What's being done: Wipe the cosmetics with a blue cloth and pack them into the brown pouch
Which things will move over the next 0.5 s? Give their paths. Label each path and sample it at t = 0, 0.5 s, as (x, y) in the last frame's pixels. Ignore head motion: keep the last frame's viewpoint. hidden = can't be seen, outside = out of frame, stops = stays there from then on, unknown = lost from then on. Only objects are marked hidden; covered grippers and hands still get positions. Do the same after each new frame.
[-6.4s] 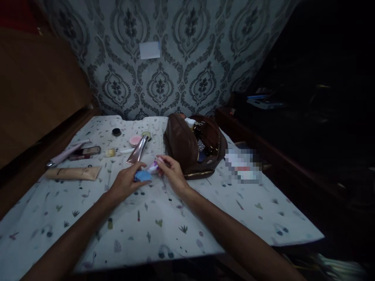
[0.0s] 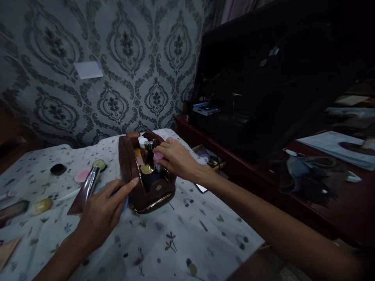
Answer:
blue cloth: (119, 195) (122, 203)

